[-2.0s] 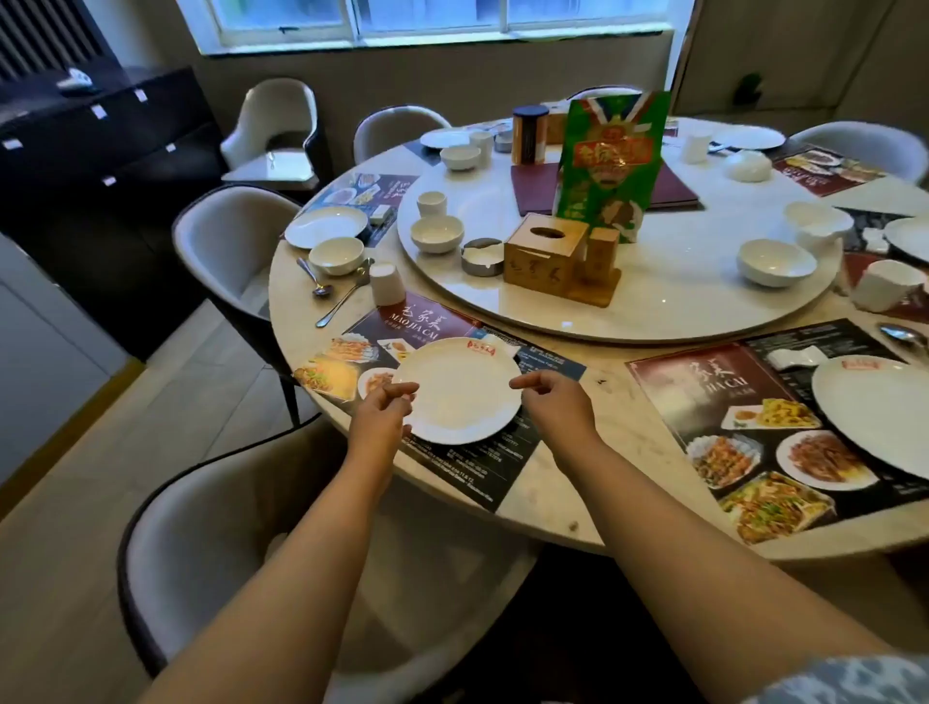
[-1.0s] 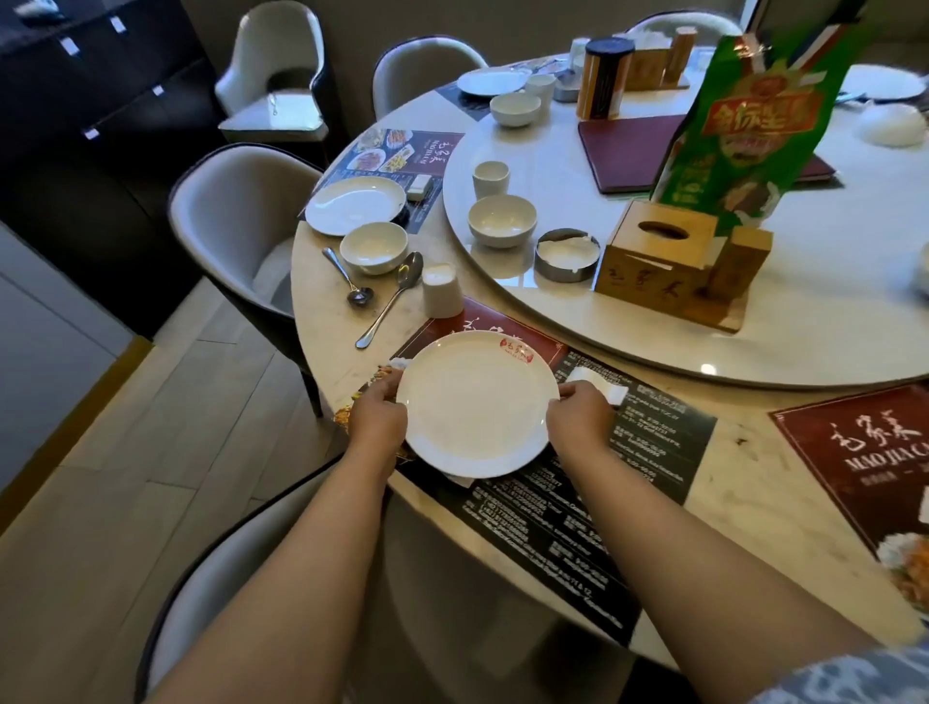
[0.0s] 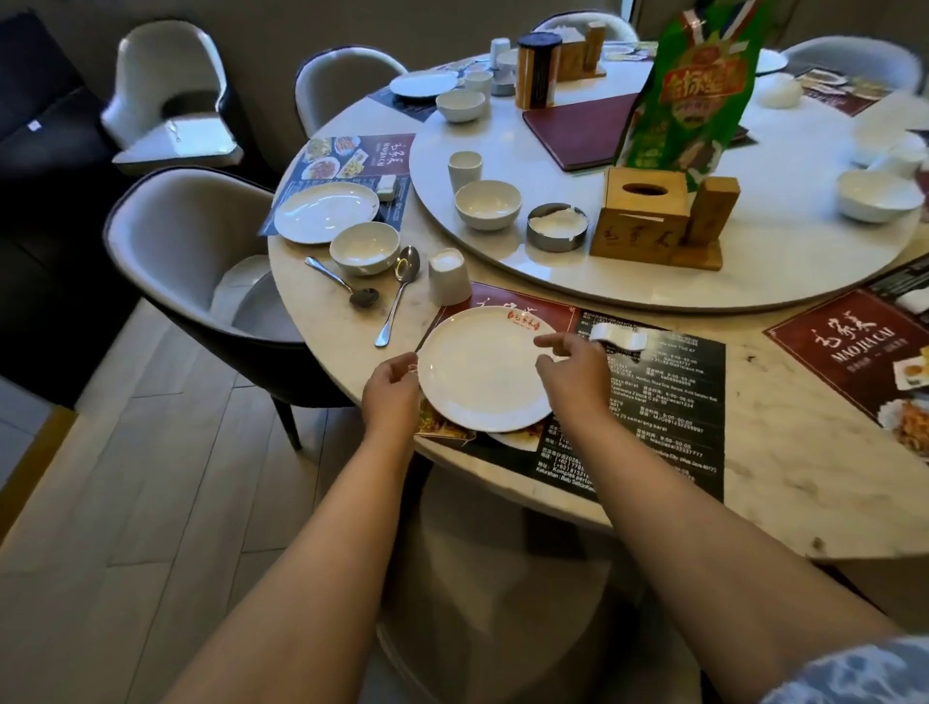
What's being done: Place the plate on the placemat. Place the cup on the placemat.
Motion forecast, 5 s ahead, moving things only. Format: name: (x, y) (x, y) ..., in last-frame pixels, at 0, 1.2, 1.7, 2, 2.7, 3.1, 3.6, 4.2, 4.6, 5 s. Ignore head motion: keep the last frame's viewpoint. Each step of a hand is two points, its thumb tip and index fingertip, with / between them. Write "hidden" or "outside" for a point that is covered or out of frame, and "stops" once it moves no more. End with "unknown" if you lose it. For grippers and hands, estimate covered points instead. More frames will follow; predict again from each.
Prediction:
white ceramic cup: (449, 276) (440, 272) (464, 280) (460, 263) (595, 305) (693, 331) (692, 336) stops
left hand: (413, 374)/(412, 356) (376, 281)/(392, 271) (391, 257)/(402, 248) (398, 257)/(412, 251) (566, 259)/(585, 261) (671, 264)/(680, 295) (668, 281)/(674, 308) (477, 247)/(494, 249) (447, 193)/(454, 180) (451, 201)/(466, 187)
right hand: (546, 357)/(534, 340) (420, 276)/(443, 249) (426, 277)/(466, 253) (431, 258)/(470, 240) (555, 290)/(627, 288) (656, 311)/(721, 325) (658, 315)/(726, 336) (507, 280)/(520, 265) (482, 211)/(503, 209) (486, 212)/(517, 211)

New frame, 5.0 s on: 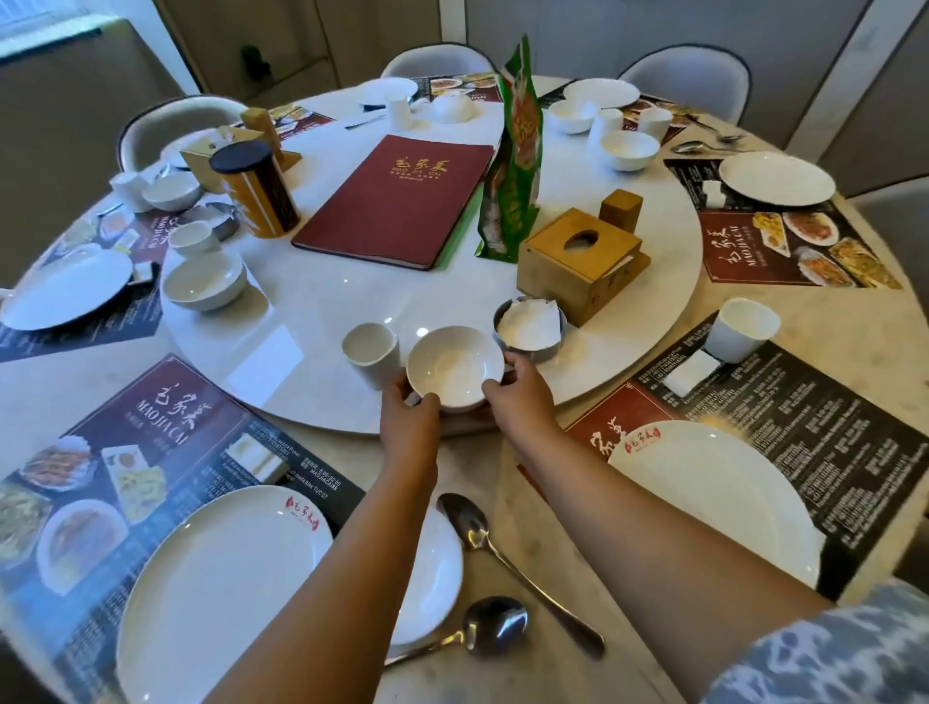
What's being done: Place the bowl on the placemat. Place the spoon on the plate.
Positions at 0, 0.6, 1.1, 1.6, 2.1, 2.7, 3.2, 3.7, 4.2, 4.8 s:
small white bowl: (454, 370) (701, 388) (781, 413) (787, 412) stops
long metal spoon: (515, 569) (515, 569) (515, 569) (515, 569) (515, 569) (491, 552) (598, 553) (736, 549) (721, 548) (731, 567)
left hand: (434, 403)/(422, 371) (680, 405)/(655, 363) (748, 416)/(746, 395) (729, 425)/(734, 401) (500, 511)/(519, 492) (451, 580)/(460, 537) (522, 570)/(538, 541) (651, 548)/(627, 500) (645, 550)/(634, 511) (409, 593)/(440, 573)
right hand: (487, 378)/(503, 348) (760, 408)/(765, 375) (854, 438)/(857, 410) (842, 440)/(862, 412) (571, 523)/(558, 509) (505, 553)/(512, 548) (610, 561)/(614, 555) (747, 560)/(745, 560) (743, 558)/(738, 555) (494, 586)/(489, 578)

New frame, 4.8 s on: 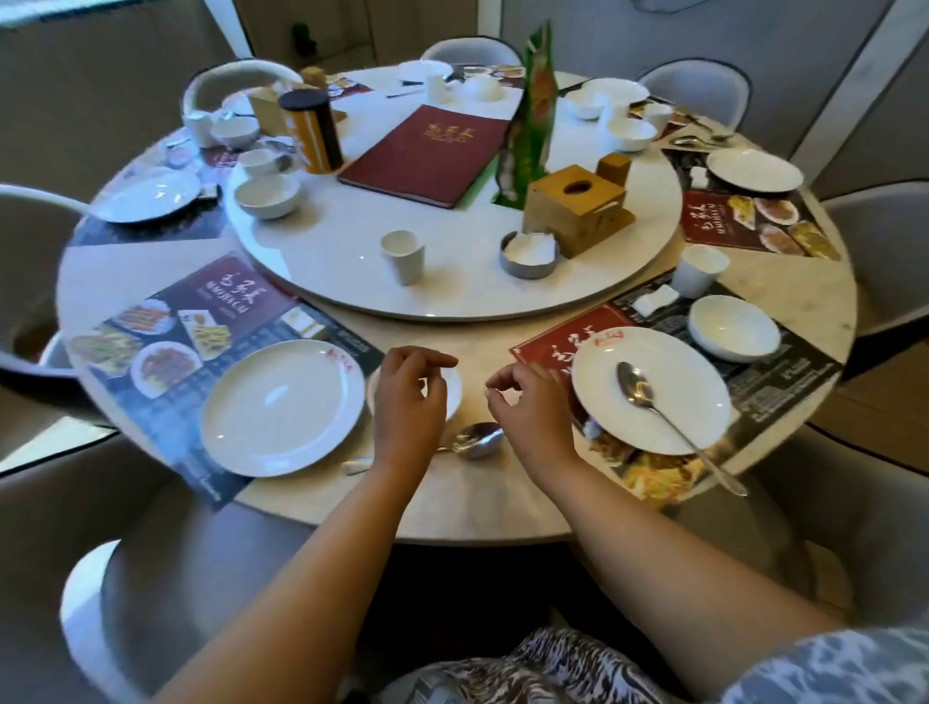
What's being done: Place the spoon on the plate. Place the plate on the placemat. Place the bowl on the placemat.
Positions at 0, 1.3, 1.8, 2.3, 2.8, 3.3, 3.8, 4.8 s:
white plate with red logo: (283, 406) (225, 364) (195, 326) (185, 321) stops
small white bowl: (414, 392) (414, 392) (414, 392) (414, 392) (414, 392) (412, 392) (284, 382) (232, 377)
left hand: (432, 377)/(456, 361) (136, 395)/(129, 365) (128, 356)/(118, 330) (145, 351)/(141, 324) (301, 378)/(312, 359) (376, 398)/(379, 368) (237, 389)/(243, 361) (240, 310)/(257, 291)
right hand: (491, 391)/(488, 385) (258, 381)/(257, 363) (238, 338)/(238, 324) (236, 342)/(219, 334) (367, 373)/(353, 360) (450, 386)/(451, 350) (333, 380)/(325, 343) (325, 321)/(327, 297)

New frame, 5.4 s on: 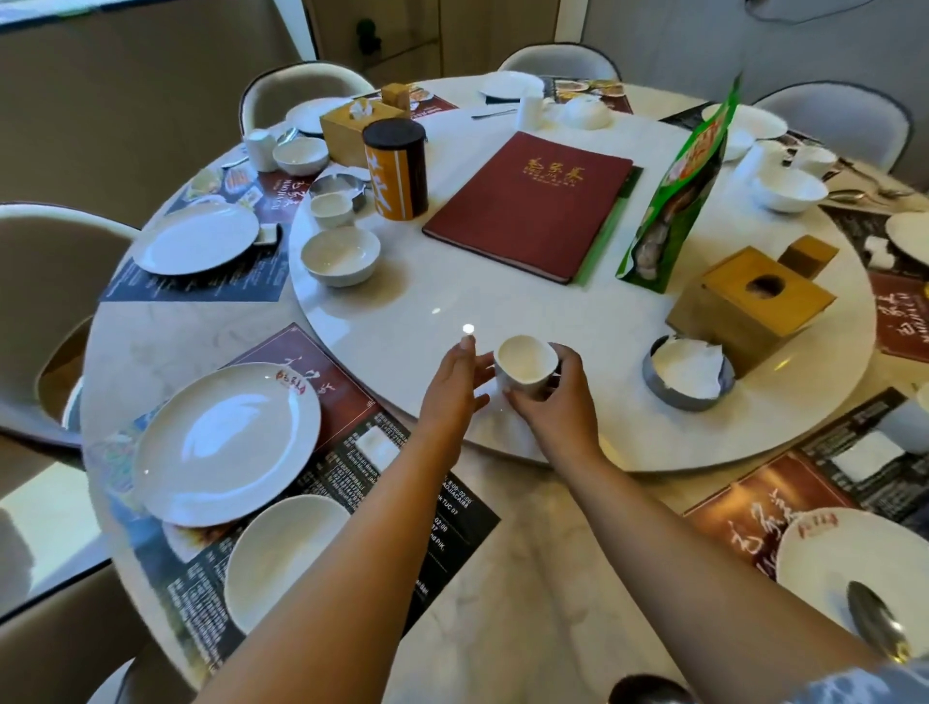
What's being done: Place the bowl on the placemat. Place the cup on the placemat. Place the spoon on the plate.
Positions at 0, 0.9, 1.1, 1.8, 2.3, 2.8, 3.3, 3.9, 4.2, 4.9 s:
white ceramic cup: (525, 367) (439, 505) stops
long metal spoon: (649, 691) (649, 691) (649, 691) (584, 673) (464, 700) (164, 515) (189, 469) (182, 475) (194, 472) (194, 472)
left hand: (467, 336)/(480, 341) (374, 448)/(411, 486) (387, 473)/(406, 479) outside/(502, 698) outside (62, 620)/(81, 603) (83, 541)/(104, 525) (73, 538)/(97, 507) (2, 472)/(23, 472) outside
right hand: (502, 382)/(544, 343) (402, 542)/(456, 488) (413, 550)/(463, 486) outside outside outside/(159, 699) (158, 635)/(178, 584) (131, 627)/(142, 581) (45, 525)/(28, 507) (27, 345)/(24, 324)

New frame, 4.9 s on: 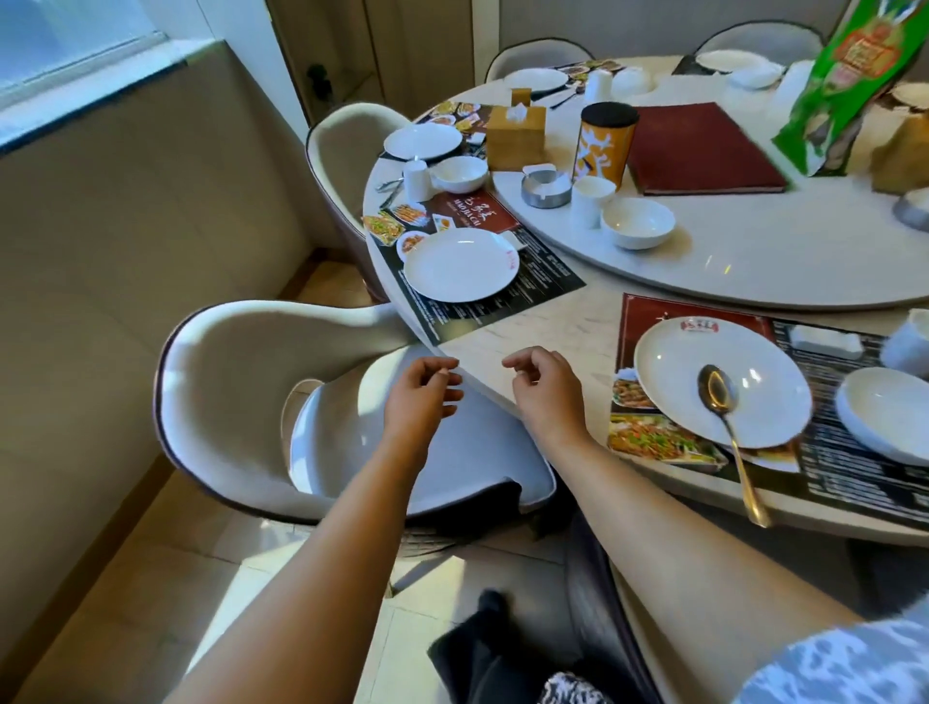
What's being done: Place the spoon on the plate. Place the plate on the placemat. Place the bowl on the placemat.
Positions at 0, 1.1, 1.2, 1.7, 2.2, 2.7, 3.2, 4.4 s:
white plate with red logo: (460, 264) (438, 236) (434, 231) (430, 225) stops
small white bowl: (637, 222) (637, 222) (637, 222) (637, 222) (637, 222) (638, 220) (581, 240) (476, 269)
left hand: (436, 370)/(454, 362) (386, 249)/(386, 229) (383, 242)/(383, 222) (382, 233)/(378, 215) (502, 220)/(516, 208) (605, 217)/(607, 215) (542, 231)/(547, 224) (517, 204)/(533, 196)
right hand: (526, 373)/(505, 357) (487, 241)/(489, 231) (481, 234)/(482, 225) (476, 228)/(477, 221) (557, 226)/(551, 211) (654, 229)/(684, 215) (592, 254)/(609, 233) (556, 219)/(582, 197)

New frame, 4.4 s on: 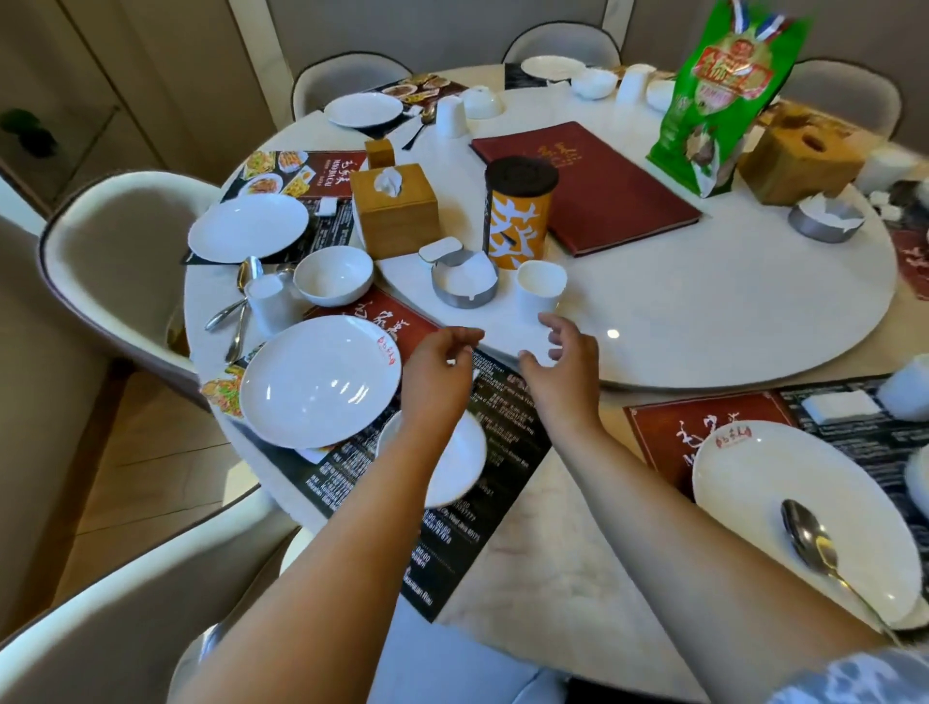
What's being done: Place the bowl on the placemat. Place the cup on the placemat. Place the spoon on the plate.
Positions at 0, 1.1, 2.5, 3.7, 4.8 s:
white ceramic cup: (540, 290) (528, 377) (523, 402) stops
long metal spoon: (241, 316) (241, 316) (241, 316) (241, 316) (243, 291)
left hand: (467, 347)/(485, 330) (480, 316)/(508, 353) (457, 494)/(475, 480) (249, 361)/(273, 356) (193, 286)/(218, 285)
right hand: (524, 349)/(545, 311) (507, 396)/(550, 358) (543, 571)/(539, 541) (313, 431)/(324, 399) (208, 310)/(216, 302)

